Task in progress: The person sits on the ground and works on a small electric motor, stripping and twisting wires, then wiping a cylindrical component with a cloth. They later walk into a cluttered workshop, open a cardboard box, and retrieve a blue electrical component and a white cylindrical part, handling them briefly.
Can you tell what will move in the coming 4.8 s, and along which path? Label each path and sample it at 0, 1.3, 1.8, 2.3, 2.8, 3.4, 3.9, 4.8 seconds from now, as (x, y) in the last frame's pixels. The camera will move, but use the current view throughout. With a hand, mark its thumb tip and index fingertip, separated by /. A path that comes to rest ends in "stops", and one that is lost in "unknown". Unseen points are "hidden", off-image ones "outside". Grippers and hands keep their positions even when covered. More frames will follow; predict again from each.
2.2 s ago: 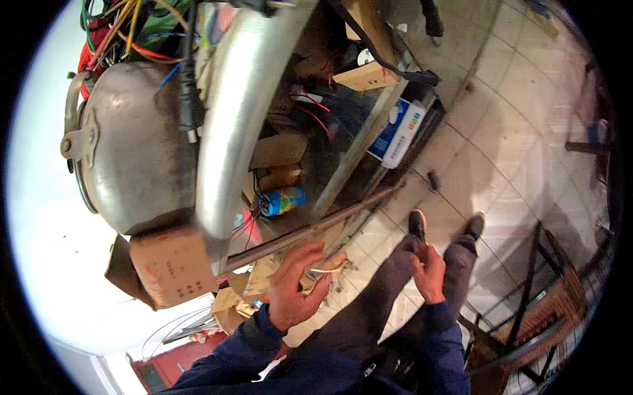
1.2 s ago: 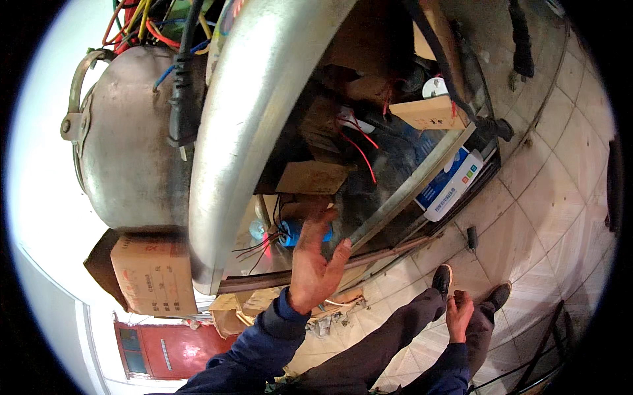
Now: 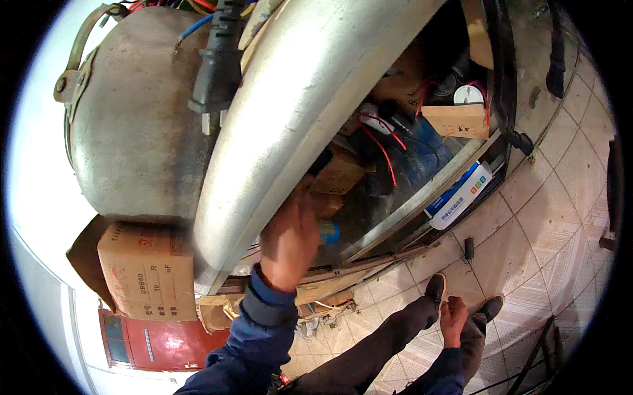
black cylindrical capacitor with black wires: (319, 163) hidden hidden hidden (47, 311) hidden outside (405, 280)

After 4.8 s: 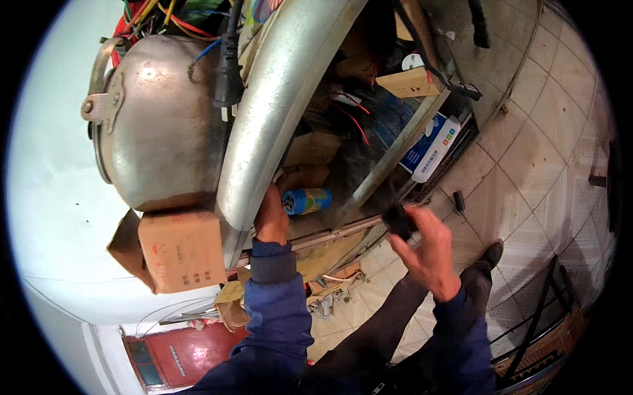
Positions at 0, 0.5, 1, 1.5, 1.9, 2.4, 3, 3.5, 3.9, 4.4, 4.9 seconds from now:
black cylindrical capacitor with black wires: (399, 221) hidden hidden hidden hidden hidden hidden (365, 119) stops
small open cardboard box marked 35: hidden hidden hidden hidden hidden (364, 72) (364, 72) (364, 72) (364, 72) (360, 61) (385, 137)
small open cardboard box of capacitors: (408, 80) (408, 80) (408, 80) (408, 80) (408, 80) (408, 80) (408, 80) (416, 44) (426, 41) (428, 69) (428, 69)
left hand: (266, 162)/(254, 153) (255, 194)/(248, 183) (316, 255)/(316, 241) (306, 200)/(301, 183) (330, 165)/(308, 147) (364, 178)/(356, 167) (351, 177)/(351, 167) (350, 180)/(348, 173) (351, 179)/(349, 172) (356, 176)/(351, 170) (359, 174)/(352, 168)
right hand: (394, 238)/(406, 210) (298, 127)/(294, 121) (321, 214)/(322, 193) (348, 173)/(350, 159) (356, 148)/(368, 126) (363, 149)/(372, 129) (404, 130)/(395, 125) (408, 69)/(391, 58) (415, 73)/(405, 63) (377, 51)/(347, 34) (431, 138)/(398, 131)

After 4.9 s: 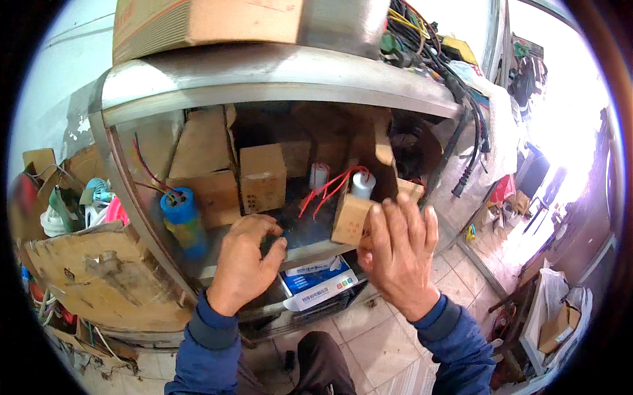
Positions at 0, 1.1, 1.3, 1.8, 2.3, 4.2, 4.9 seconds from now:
small open cardboard box marked 35: (357, 212) (370, 216) (352, 188) (385, 194) (385, 194) (343, 187) (349, 197)
white cylindrical capacitor with red wires: (363, 185) (366, 188) (337, 148) (367, 242) (333, 255) hidden (357, 187)
left hand: (277, 242)/(274, 232) (328, 139)/(328, 136) (298, 121)/(305, 119) (321, 134)/(330, 131) (313, 157)/(321, 156) (265, 234)/(262, 230) (273, 241)/(268, 240)
right hand: (376, 245)/(377, 211) (383, 236)/(390, 206) (373, 204)/(381, 173) (364, 274)/(359, 195) (354, 268)/(329, 243) (355, 174)/(361, 169) (332, 113)/(333, 100)

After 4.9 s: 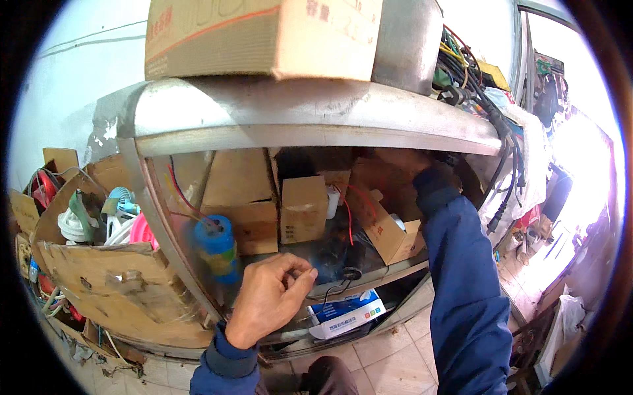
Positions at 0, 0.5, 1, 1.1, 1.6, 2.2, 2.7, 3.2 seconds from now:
smaller white capacitor with red wires: hidden hidden hidden hidden hidden (374, 233) (356, 261) (350, 259)
left hand: (310, 273)/(304, 271) (311, 277)/(307, 274) (314, 277)/(308, 274) (310, 278)/(305, 274) (304, 279)/(298, 277) (345, 279)/(339, 257) (358, 289)/(345, 271) (356, 286)/(342, 270)
right hand: (370, 142)/(371, 129) (357, 136)/(358, 126) (355, 134)/(356, 125) (353, 135)/(354, 126) (361, 123)/(363, 115) (389, 178)/(382, 177) (379, 206)/(370, 205) (366, 202)/(356, 203)

